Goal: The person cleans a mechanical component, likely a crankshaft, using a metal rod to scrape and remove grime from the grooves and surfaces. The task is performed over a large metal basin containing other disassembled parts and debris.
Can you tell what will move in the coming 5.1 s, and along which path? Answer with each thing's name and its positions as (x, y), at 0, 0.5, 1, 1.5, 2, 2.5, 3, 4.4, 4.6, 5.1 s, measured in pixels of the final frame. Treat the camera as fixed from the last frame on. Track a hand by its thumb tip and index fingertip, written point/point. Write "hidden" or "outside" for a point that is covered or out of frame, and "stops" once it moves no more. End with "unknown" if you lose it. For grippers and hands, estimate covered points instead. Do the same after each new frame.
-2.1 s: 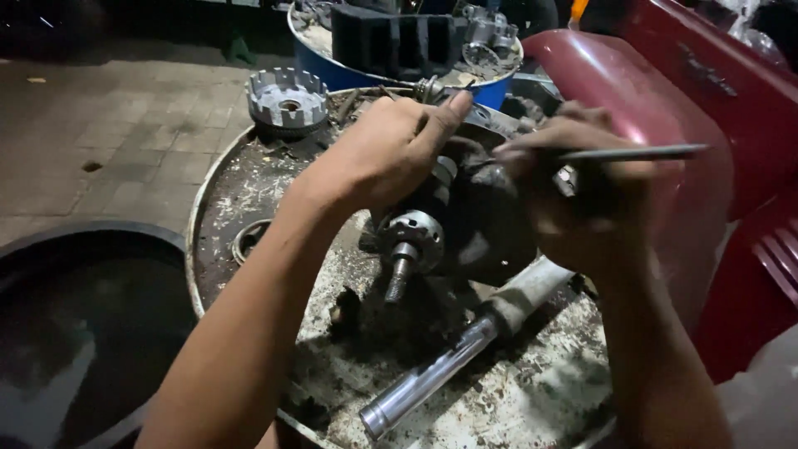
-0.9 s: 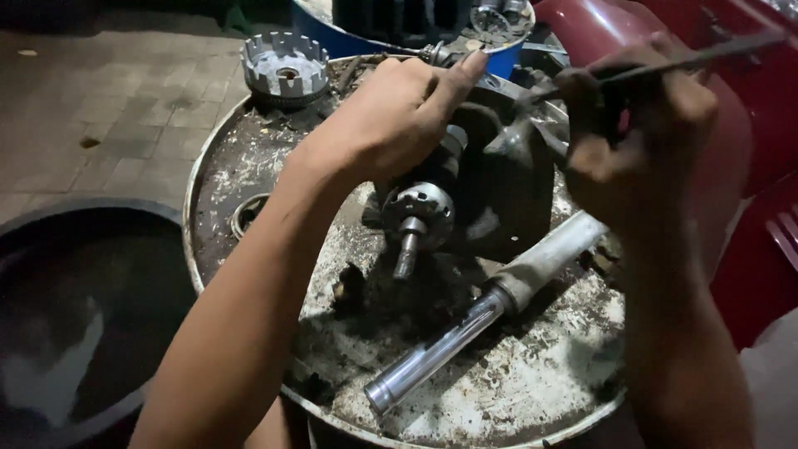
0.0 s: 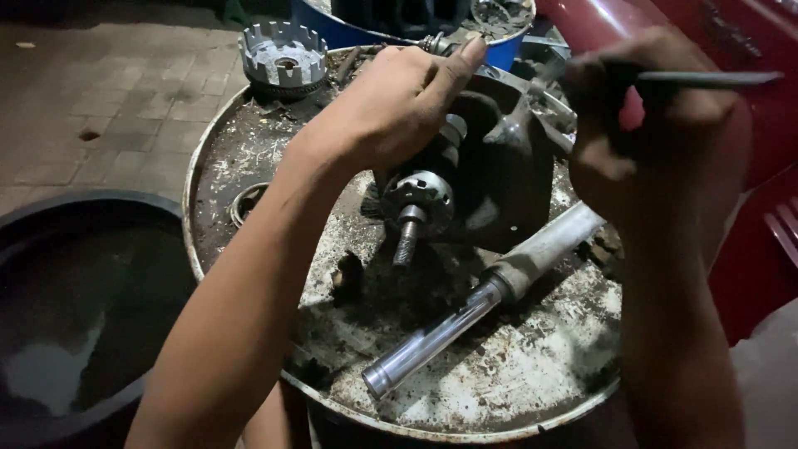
thin metal scraping rod: (661, 79) (640, 94) (640, 74) (690, 59) (684, 71) (654, 71) (646, 85) (658, 71) (606, 126) (602, 97)
left hand: (480, 47)/(419, 110) (476, 49)/(449, 116) (480, 49)/(415, 107) (480, 43)/(439, 127) (482, 41)/(443, 128) (482, 39)/(457, 128) (481, 40)/(441, 124) (477, 38)/(455, 124) (479, 38)/(456, 125) (482, 38)/(447, 127)
right hand: (587, 58)/(592, 91) (582, 76)/(578, 77) (608, 102)/(593, 102) (586, 84)/(594, 108) (596, 100)/(581, 114) (575, 104)/(582, 114) (579, 92)/(586, 107) (564, 84)/(561, 107) (518, 123)/(524, 132) (538, 93)/(548, 104)

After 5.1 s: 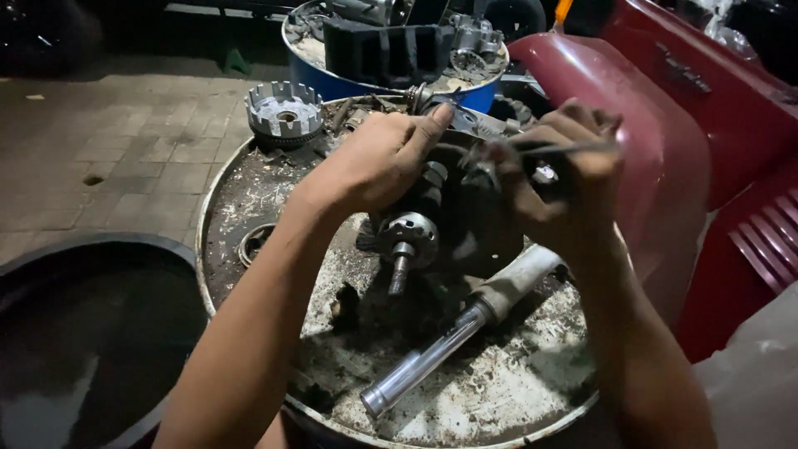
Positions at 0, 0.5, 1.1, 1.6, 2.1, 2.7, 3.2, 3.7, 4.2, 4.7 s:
thin metal scraping rod: (549, 150) (639, 135) (547, 88) (560, 104) (524, 117) (559, 112) (557, 102) (551, 111) (556, 108) (556, 106)
left hand: (448, 109)/(427, 175) (449, 111)/(442, 146) (447, 109)/(455, 136) (448, 110)/(407, 169) (449, 112)/(442, 174) (450, 111)/(404, 164) (451, 112)/(403, 160) (453, 111)/(434, 170) (452, 112)/(424, 174) (452, 112)/(424, 174)
right hand: (497, 147)/(507, 155) (574, 122)/(574, 129) (509, 128)/(506, 132) (487, 114)/(510, 131) (489, 139)/(491, 143) (509, 118)/(513, 123) (496, 116)/(507, 143) (495, 125)/(506, 138) (493, 127)/(504, 142) (494, 128)/(502, 144)

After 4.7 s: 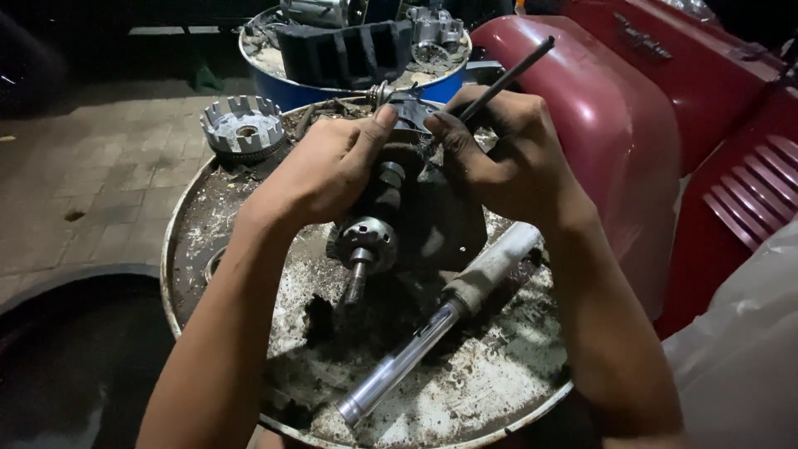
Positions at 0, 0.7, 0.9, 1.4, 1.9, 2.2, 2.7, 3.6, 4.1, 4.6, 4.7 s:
thin metal scraping rod: (490, 94) (492, 97) (490, 97) (489, 99) (489, 104) (489, 104) (489, 104) (473, 117) (454, 123) (499, 99) (464, 113)
left hand: (390, 111)/(376, 176) (392, 112)/(376, 178) (391, 110)/(361, 171) (390, 111)/(369, 173) (390, 112)/(369, 174) (390, 112)/(357, 168) (390, 112)/(395, 160) (390, 112)/(358, 172) (392, 113)/(386, 174) (390, 108)/(369, 175) (389, 106)/(359, 179)
right hand: (432, 123)/(444, 138) (432, 122)/(445, 141) (430, 125)/(444, 140) (432, 126)/(439, 138) (430, 126)/(443, 144) (428, 129)/(437, 143) (426, 139)/(444, 151) (423, 130)/(433, 142) (421, 140)/(427, 155) (436, 108)/(461, 144) (420, 123)/(443, 146)

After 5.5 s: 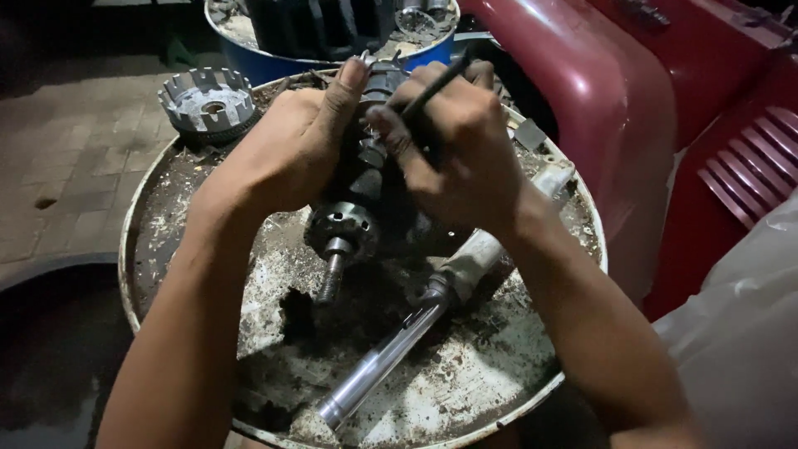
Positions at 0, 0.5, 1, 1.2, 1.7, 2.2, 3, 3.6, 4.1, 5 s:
thin metal scraping rod: (421, 100) (474, 62) (473, 75) (465, 77) (466, 81) (470, 61) (446, 70) (460, 82) (474, 72) (434, 109)
left hand: (361, 67)/(316, 142) (353, 65)/(327, 156) (354, 67)/(313, 147) (355, 62)/(317, 149) (353, 63)/(337, 155) (356, 61)/(335, 156) (357, 64)/(340, 139) (364, 65)/(321, 147) (359, 65)/(323, 153) (360, 68)/(335, 154)
right hand: (383, 110)/(399, 132) (412, 82)/(419, 100) (402, 95)/(403, 112) (433, 116)/(426, 98) (409, 85)/(414, 96) (409, 72)/(432, 105) (401, 99)/(415, 104) (416, 100)/(414, 102) (404, 96)/(408, 106) (416, 120)/(403, 108)

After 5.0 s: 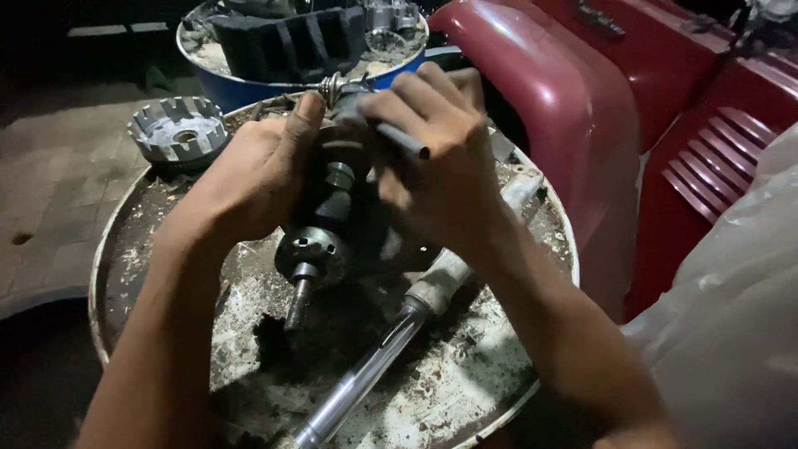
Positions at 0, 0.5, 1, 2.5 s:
thin metal scraping rod: (393, 133) (381, 137) (369, 173) (445, 95)
crankshaft assembly with dark housing: (344, 213) (345, 214) (325, 211) (331, 204)
left hand: (319, 98)/(302, 180) (298, 91)/(294, 177) (234, 70)/(338, 147) (229, 88)/(300, 98)
right hand: (377, 144)/(362, 134) (349, 155)/(346, 158) (306, 168)/(312, 153) (409, 111)/(379, 90)

